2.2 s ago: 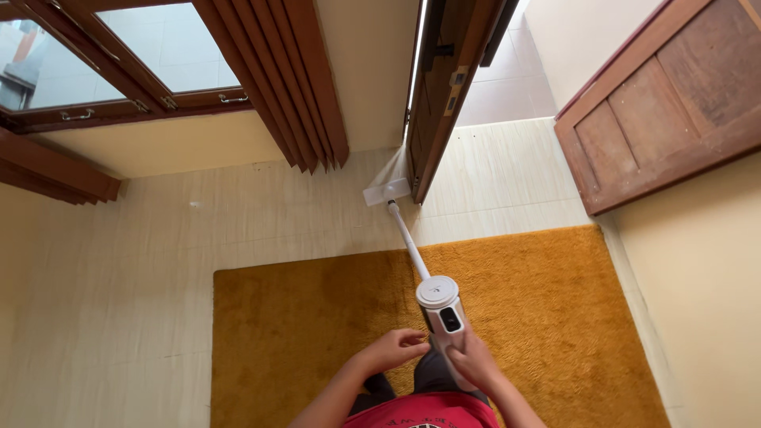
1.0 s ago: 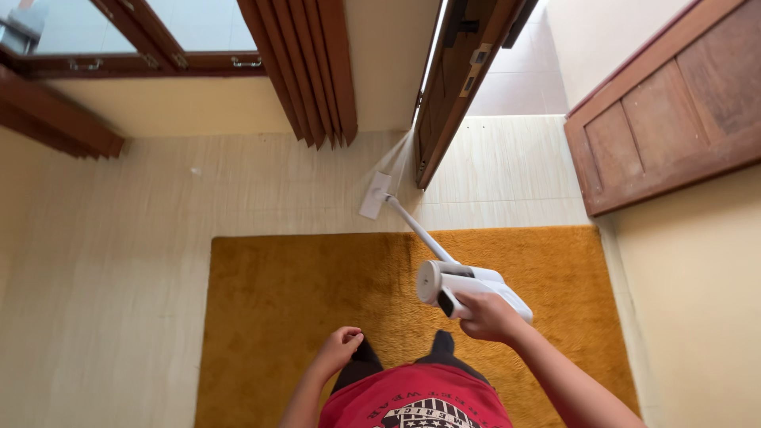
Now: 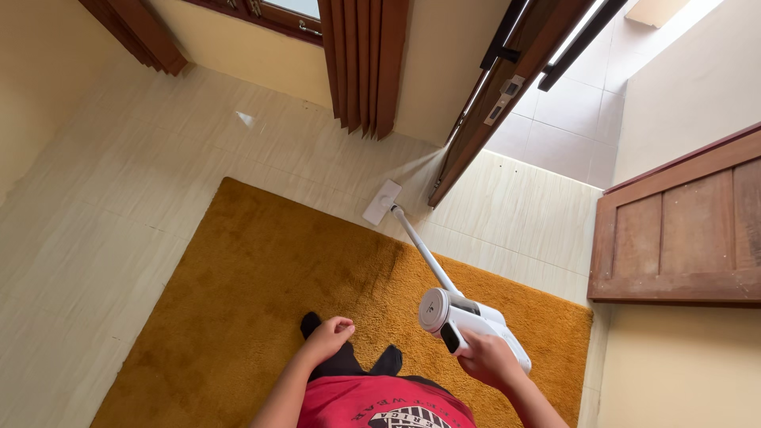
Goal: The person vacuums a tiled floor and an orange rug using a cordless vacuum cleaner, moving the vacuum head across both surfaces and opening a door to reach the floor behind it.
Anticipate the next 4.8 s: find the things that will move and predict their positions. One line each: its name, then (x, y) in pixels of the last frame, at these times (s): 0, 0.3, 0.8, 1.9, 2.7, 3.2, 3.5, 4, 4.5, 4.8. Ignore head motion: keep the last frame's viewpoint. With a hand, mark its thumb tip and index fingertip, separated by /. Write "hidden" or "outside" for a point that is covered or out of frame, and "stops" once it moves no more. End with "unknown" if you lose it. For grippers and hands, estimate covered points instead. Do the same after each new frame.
white cordless stick vacuum: (447, 306) (431, 288) (381, 244) (457, 311) (435, 299) (387, 264) (385, 257) (430, 235) (440, 215) (423, 203)
dark brown wooden door with long black handle: (499, 89) (499, 89) (499, 89) (499, 89) (499, 89) (499, 89) (499, 89) (500, 63) (504, 60) (484, 57)
left hand: (353, 328)/(350, 324) (358, 317)/(356, 312) (353, 263)/(348, 254) (424, 324)/(426, 310) (382, 284)/(390, 276) (301, 255)/(307, 253) (322, 235)/(328, 233) (454, 102)/(470, 75) (446, 63)/(478, 34) (426, 57)/(456, 25)
right hand: (459, 351)/(458, 341) (443, 332)/(444, 323) (386, 279)/(387, 269) (459, 360)/(449, 342) (425, 342)/(437, 340) (370, 298)/(381, 302) (370, 291)/(380, 294) (426, 269)/(434, 267) (439, 246)/(444, 248) (417, 232)/(425, 232)

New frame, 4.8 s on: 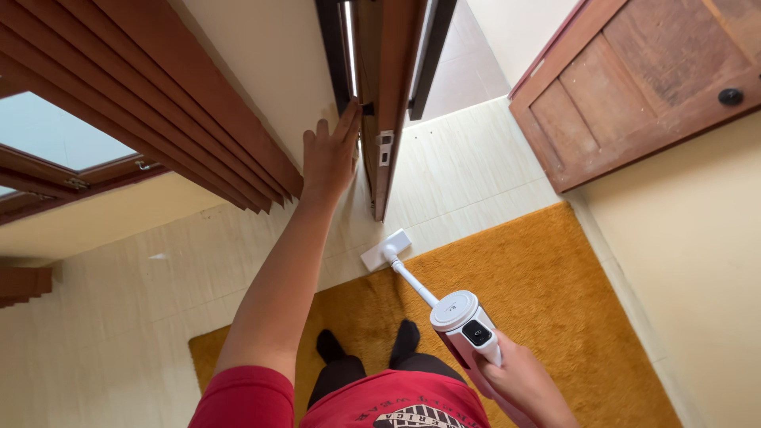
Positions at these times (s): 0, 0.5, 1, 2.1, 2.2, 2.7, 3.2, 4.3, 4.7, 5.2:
white cordless stick vacuum: (454, 310) (423, 318) (413, 307) (401, 277) (403, 274) (416, 266) (429, 266) outside outside (427, 374)
dark brown wooden door with long black handle: (385, 97) (329, 97) (315, 94) (307, 93) (318, 109) stops
left hand: (344, 155)/(357, 109) (313, 134)/(279, 91) (295, 133)/(250, 95) (289, 160)/(258, 124) (300, 181)/(270, 146) (346, 319)/(324, 295) (379, 360)/(358, 341) outside outside outside
right hand: (478, 355)/(479, 340) (442, 370)/(447, 358) (430, 357)/(436, 346) (414, 320)/(418, 310) (414, 317)/(419, 307) (432, 307)/(434, 299) (446, 306)/(448, 303) outside outside (440, 423)/(444, 410)

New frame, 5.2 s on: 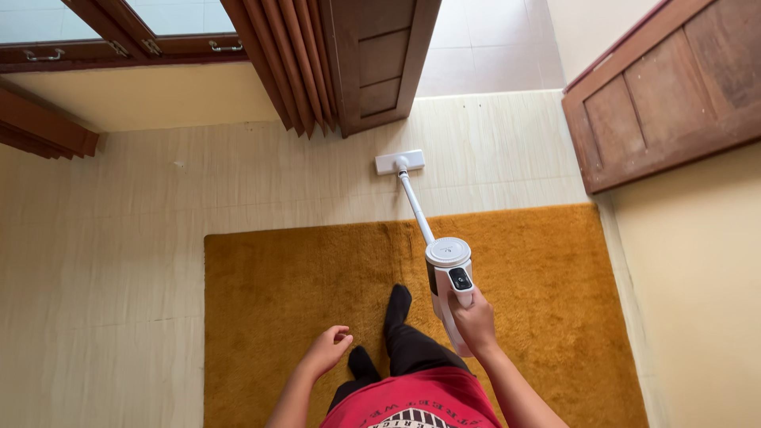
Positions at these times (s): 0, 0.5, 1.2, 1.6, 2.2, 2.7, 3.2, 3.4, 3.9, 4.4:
white cordless stick vacuum: (447, 252) (453, 217) (463, 344) (462, 384) (447, 298) (434, 239) (407, 264) (395, 303) (372, 405) (392, 376)
left hand: (351, 337)/(346, 328) (367, 323)/(360, 315) (343, 398)/(337, 384) (339, 417)/(336, 401) (413, 378)/(410, 369) (466, 282)/(455, 272) (430, 305)/(427, 303) (412, 349)/(402, 343) outside outside/(406, 418)
right hand: (450, 292)/(455, 288) (457, 252)/(462, 250) (468, 392)/(474, 382) outside/(477, 424) (463, 344)/(464, 336) (450, 292)/(445, 272) (446, 330)/(437, 305) (455, 375)/(447, 352) outside outside/(454, 419)

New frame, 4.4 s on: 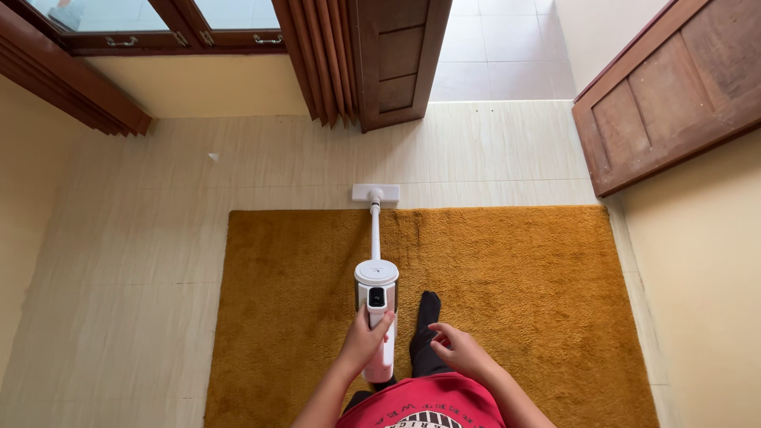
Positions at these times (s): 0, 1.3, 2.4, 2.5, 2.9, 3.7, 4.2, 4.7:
white cordless stick vacuum: (376, 272) (375, 252) (356, 272) (356, 257) (364, 199) (335, 289) (318, 330) (331, 282)
left hand: (391, 315)/(385, 312) (385, 290)/(376, 285) (374, 307)/(372, 309) (373, 288)/(370, 287) (381, 226)/(375, 226) (349, 326)/(344, 322) (328, 371)/(325, 373) (344, 313)/(345, 320)
right hand: (433, 344)/(431, 328) (446, 302)/(443, 291) (432, 337)/(428, 324) (438, 323)/(434, 311) (458, 266)/(456, 257) (423, 340)/(420, 326) (408, 379)/(406, 360) (426, 337)/(424, 322)

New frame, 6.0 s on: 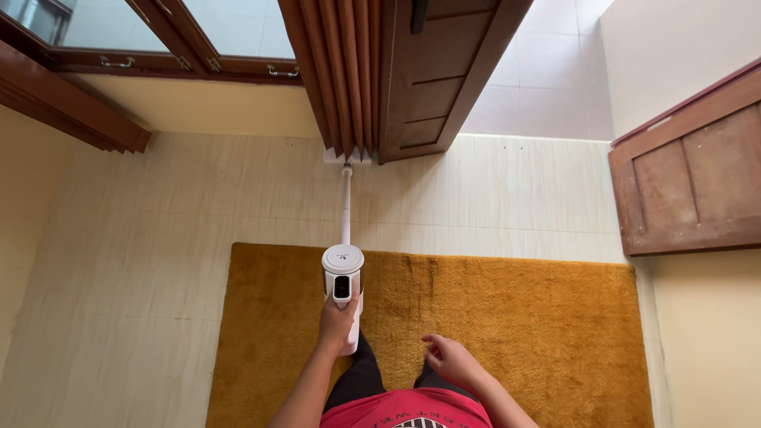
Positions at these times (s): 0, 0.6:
white cordless stick vacuum: (342, 259) (305, 264)
left hand: (357, 293)/(354, 294) (313, 301)/(312, 306)
right hand: (427, 354)/(423, 340) (372, 347)/(375, 333)

